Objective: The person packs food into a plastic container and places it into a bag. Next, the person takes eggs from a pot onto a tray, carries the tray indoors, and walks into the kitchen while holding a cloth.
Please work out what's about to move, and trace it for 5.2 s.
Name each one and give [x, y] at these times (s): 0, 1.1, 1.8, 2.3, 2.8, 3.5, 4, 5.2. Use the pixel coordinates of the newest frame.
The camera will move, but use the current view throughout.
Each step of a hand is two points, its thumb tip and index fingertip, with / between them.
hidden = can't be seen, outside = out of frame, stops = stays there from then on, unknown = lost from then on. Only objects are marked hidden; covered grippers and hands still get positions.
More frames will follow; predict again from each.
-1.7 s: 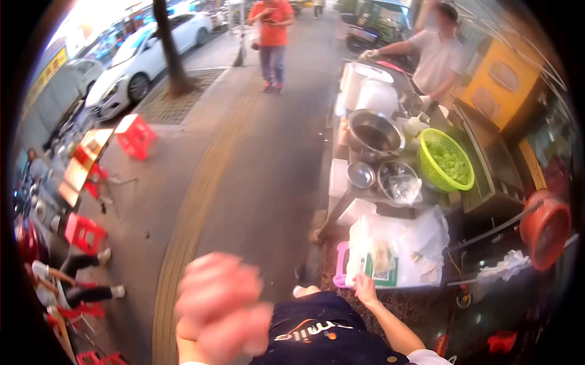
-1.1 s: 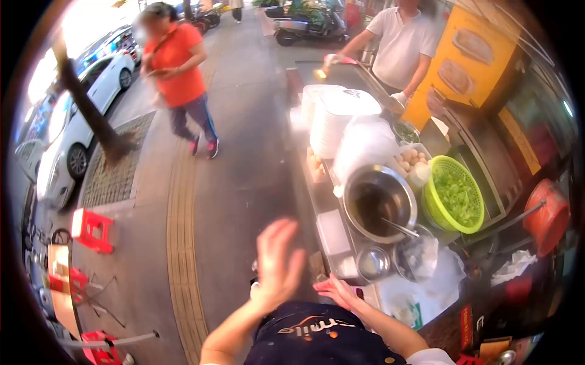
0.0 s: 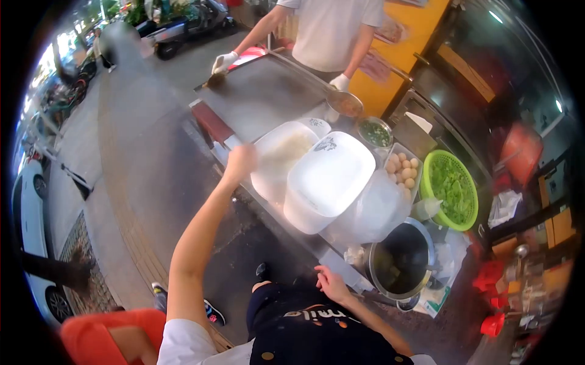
clear plastic food container: [284, 153] [302, 141] [347, 162] [398, 206] [410, 217] [409, 199] [417, 268] [458, 307]
squeeze bottle of oil: [426, 209] [426, 209] [426, 209] [433, 210] [484, 198] [453, 203] [426, 222] [426, 222]
left hand: [254, 152]/[253, 149] [260, 168]/[263, 155] [321, 137]/[357, 148] [383, 187]/[406, 192] [399, 193]/[420, 203] [394, 178]/[416, 187] [413, 272]/[416, 254] [456, 303]/[462, 297]
right hand: [318, 276]/[316, 272] [305, 186]/[314, 172] [416, 228]/[427, 227] [423, 208]/[438, 206] [467, 203]/[466, 190] [445, 214]/[464, 191] [441, 237]/[451, 222] [466, 284]/[462, 286]

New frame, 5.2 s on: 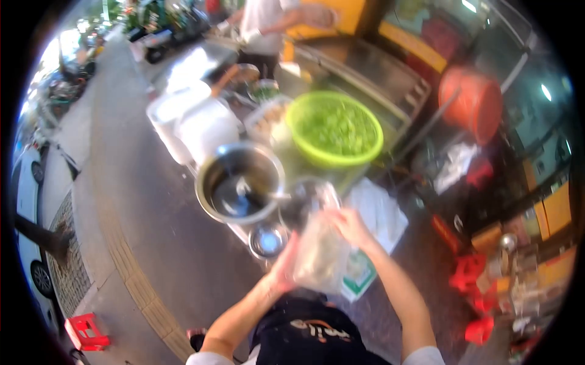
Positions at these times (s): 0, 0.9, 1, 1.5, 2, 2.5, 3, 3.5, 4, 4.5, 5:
clear plastic food container: [320, 253] [359, 285] [351, 284] [329, 294] [350, 295] [345, 273] [346, 266] [346, 266] [346, 266] [346, 266] [370, 289]
left hand: [294, 232]/[325, 236] [341, 287]/[341, 281] [334, 293]/[329, 283] [305, 313]/[310, 303] [340, 292]/[342, 290] [342, 277]/[343, 284] [342, 287]/[340, 290] [383, 270]/[378, 271] [360, 287]/[357, 287] [344, 277]/[339, 280] [374, 304]/[372, 305]
right hand: [327, 214]/[327, 220] [369, 250]/[361, 260] [358, 251]/[352, 255] [341, 279]/[336, 275] [354, 263]/[347, 274] [360, 267]/[360, 268] [438, 211]/[444, 206] [451, 180]/[452, 182] [453, 189]/[454, 194] [391, 241]/[390, 240] [364, 270]/[361, 268]

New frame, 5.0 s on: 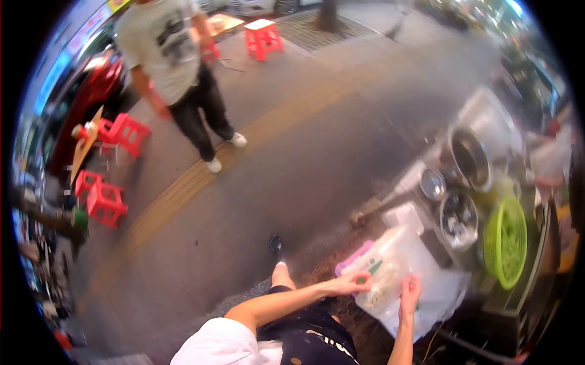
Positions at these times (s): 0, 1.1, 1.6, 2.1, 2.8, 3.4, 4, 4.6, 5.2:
clear plastic food container: [384, 286] [128, 187] [91, 165] [77, 150] [83, 155] stops
clear chili jar lid: hidden hidden hidden [66, 137] [78, 140] [85, 142] stops
left hand: [369, 288]/[365, 286] [116, 187]/[126, 176] [84, 167]/[90, 159] [75, 153]/[79, 148] [81, 155]/[83, 155] [83, 148]/[81, 148] stops
right hand: [404, 279]/[405, 278] [126, 169]/[128, 168] [92, 157]/[93, 155] [77, 143]/[78, 142] [82, 141]/[82, 140] stops

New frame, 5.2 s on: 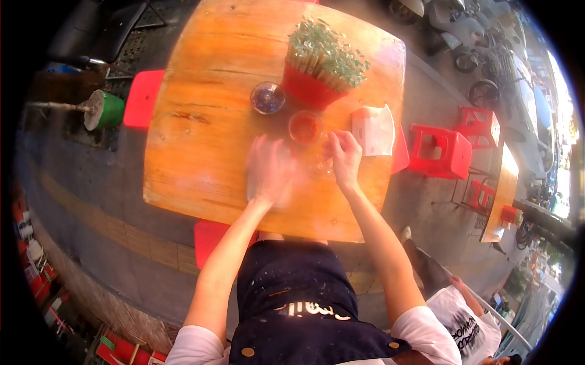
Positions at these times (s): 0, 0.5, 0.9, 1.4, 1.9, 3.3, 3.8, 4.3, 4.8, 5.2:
clear plastic food container: [269, 178] [269, 178] [269, 178] [269, 178] [269, 178] [269, 178] [269, 178] [269, 178] [329, 257] [367, 358]
clear chili jar lid: [321, 164] [321, 164] [321, 164] [323, 163] [305, 124] [313, 126] [310, 127] [314, 132] hidden hidden
left hand: [293, 162]/[279, 141] [284, 163]/[271, 144] [265, 160]/[256, 143] [291, 164]/[286, 144] [289, 151]/[281, 133] [305, 134]/[302, 125] [317, 131]/[313, 127] [287, 148]/[279, 141] [333, 261]/[332, 257] outside
right hand: [332, 136]/[332, 136] [291, 184]/[296, 182] [277, 189]/[280, 187] [321, 172]/[320, 162] [304, 127]/[308, 122] [335, 151]/[347, 136] [340, 169]/[344, 160] [324, 162]/[330, 159] [352, 278]/[350, 280] outside

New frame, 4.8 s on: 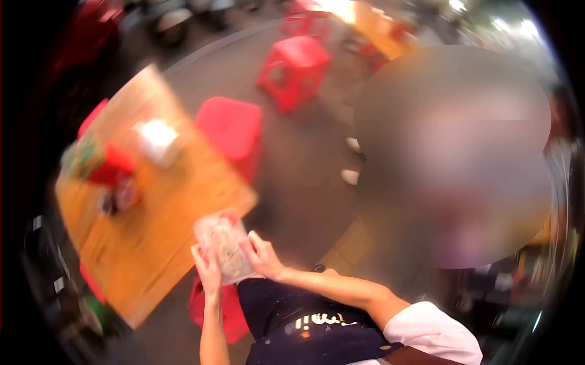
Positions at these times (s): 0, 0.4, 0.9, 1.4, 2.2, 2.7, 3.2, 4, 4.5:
clear plastic food container: [225, 247] [418, 272] [468, 285] [486, 256] [491, 245] [490, 245] [490, 245] [490, 245] [496, 246]
clear plastic carrier bag: hidden hidden hidden hidden [505, 270] [501, 264] [501, 261] [493, 245] [495, 236]
left hand: [210, 249]/[212, 246] [456, 262]/[448, 267] [480, 276]/[476, 279] [495, 254]/[491, 255] [500, 252]/[498, 251] [504, 257]/[501, 261] [500, 258]/[500, 258] [495, 237]/[494, 234] [497, 229]/[495, 229]
right hand: [243, 245]/[252, 247] [457, 280]/[452, 278] [483, 288]/[479, 285] [494, 282]/[493, 282] [503, 269]/[503, 270] [500, 272]/[500, 272] [502, 263]/[501, 263] [496, 247]/[494, 247] [500, 244]/[498, 242]

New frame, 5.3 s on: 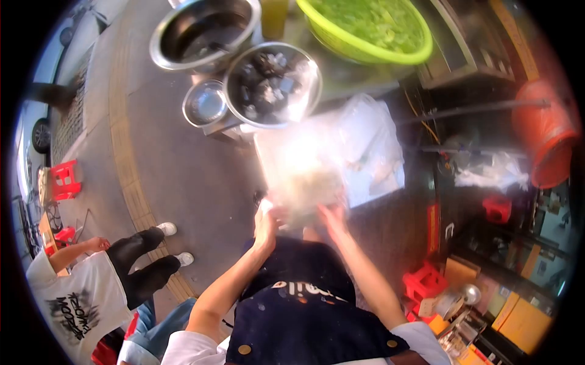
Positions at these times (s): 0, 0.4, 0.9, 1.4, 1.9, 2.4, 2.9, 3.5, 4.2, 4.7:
clear plastic food container: [306, 185] [307, 185] [307, 185] [307, 185] [307, 185] [307, 185] [307, 185] [307, 185] [292, 211] hidden
clear plastic carrier bag: [303, 185] [295, 181] [279, 185] [288, 187] [300, 192] [321, 198] [319, 197] [300, 200] [281, 233] [262, 237]
left hand: [267, 201]/[276, 198] [273, 203]/[279, 207] [267, 226]/[272, 223] [263, 213]/[272, 204] [286, 232]/[286, 208] [296, 240]/[289, 221] [288, 233]/[283, 212] [279, 226]/[270, 198] [253, 255]/[244, 225] [232, 243]/[235, 219]
right hand: [322, 203]/[335, 189] [288, 111]/[290, 108] [261, 92]/[266, 85] [276, 86]/[279, 89] [311, 197]/[309, 201] [360, 168]/[361, 172] [360, 166]/[364, 167] [315, 198]/[311, 190] [341, 237]/[343, 233] [261, 248]/[257, 240]

